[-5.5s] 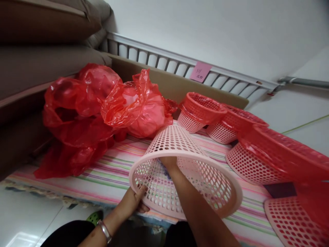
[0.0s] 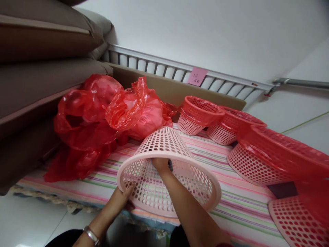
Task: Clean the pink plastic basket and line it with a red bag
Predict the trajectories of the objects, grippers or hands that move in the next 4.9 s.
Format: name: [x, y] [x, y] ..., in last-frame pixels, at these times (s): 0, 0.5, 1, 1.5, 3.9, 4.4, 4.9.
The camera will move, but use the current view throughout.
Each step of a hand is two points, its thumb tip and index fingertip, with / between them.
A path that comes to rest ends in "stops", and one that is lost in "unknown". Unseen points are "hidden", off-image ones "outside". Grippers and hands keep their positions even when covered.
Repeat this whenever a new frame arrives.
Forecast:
pale pink perforated plastic basket: [168, 173] [194, 195] [190, 184] [183, 183] [177, 173] [175, 174] [176, 172]
blue-gray cleaning cloth: [169, 165] [166, 213] [182, 175] [172, 178] [169, 169] [155, 210] [166, 160]
left hand: [135, 181]/[135, 184] [155, 199]/[157, 198] [159, 196]/[159, 207] [150, 189]/[147, 194] [145, 187]/[145, 182] [145, 188]/[145, 186] [146, 187]/[145, 190]
right hand: [152, 152]/[152, 147] [166, 227]/[158, 209] [164, 155]/[166, 149] [164, 172]/[164, 164] [159, 153]/[159, 148] [161, 216]/[154, 205] [155, 154]/[158, 146]

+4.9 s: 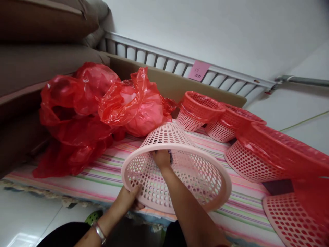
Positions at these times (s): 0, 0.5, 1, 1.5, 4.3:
pale pink perforated plastic basket: [175, 168] [174, 171] [176, 173] [177, 170] [183, 176]
blue-gray cleaning cloth: [164, 156] [154, 182] [157, 168] [168, 164] [167, 185]
left hand: [143, 183]/[142, 187] [144, 185]/[143, 184] [144, 185]/[144, 187] [145, 184]/[145, 194] [138, 197]/[132, 178]
right hand: [153, 149]/[156, 142] [151, 191]/[150, 179] [154, 171]/[154, 162] [156, 148]/[156, 144] [164, 193]/[163, 179]

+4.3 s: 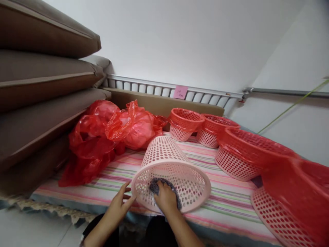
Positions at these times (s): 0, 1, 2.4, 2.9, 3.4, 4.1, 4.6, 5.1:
pale pink perforated plastic basket: [169, 174] [165, 175] [169, 195] [164, 196] [162, 197] [170, 196] [169, 202] [169, 199]
blue-gray cleaning cloth: [161, 188] [163, 174] [156, 193] [152, 188] [156, 196] [151, 191] [143, 224] [152, 193]
left hand: [135, 192]/[131, 181] [141, 189]/[140, 181] [137, 210]/[137, 198] [139, 215]/[137, 202] [141, 216]/[137, 204] [144, 219]/[137, 204] [139, 220]/[136, 207] [136, 220]/[138, 211]
right hand: [159, 195]/[158, 184] [151, 162]/[152, 157] [153, 187]/[152, 179] [162, 181]/[162, 172] [169, 188]/[171, 176] [153, 191]/[150, 177] [147, 221]/[143, 209] [143, 179]/[145, 175]

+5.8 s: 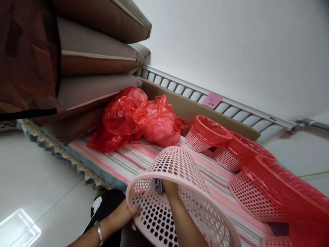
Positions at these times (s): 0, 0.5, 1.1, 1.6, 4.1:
pale pink perforated plastic basket: [177, 200] [175, 200] [175, 202] [175, 199] [170, 197]
left hand: [143, 203]/[144, 191] [138, 196]/[139, 188] [141, 197]/[140, 188] stops

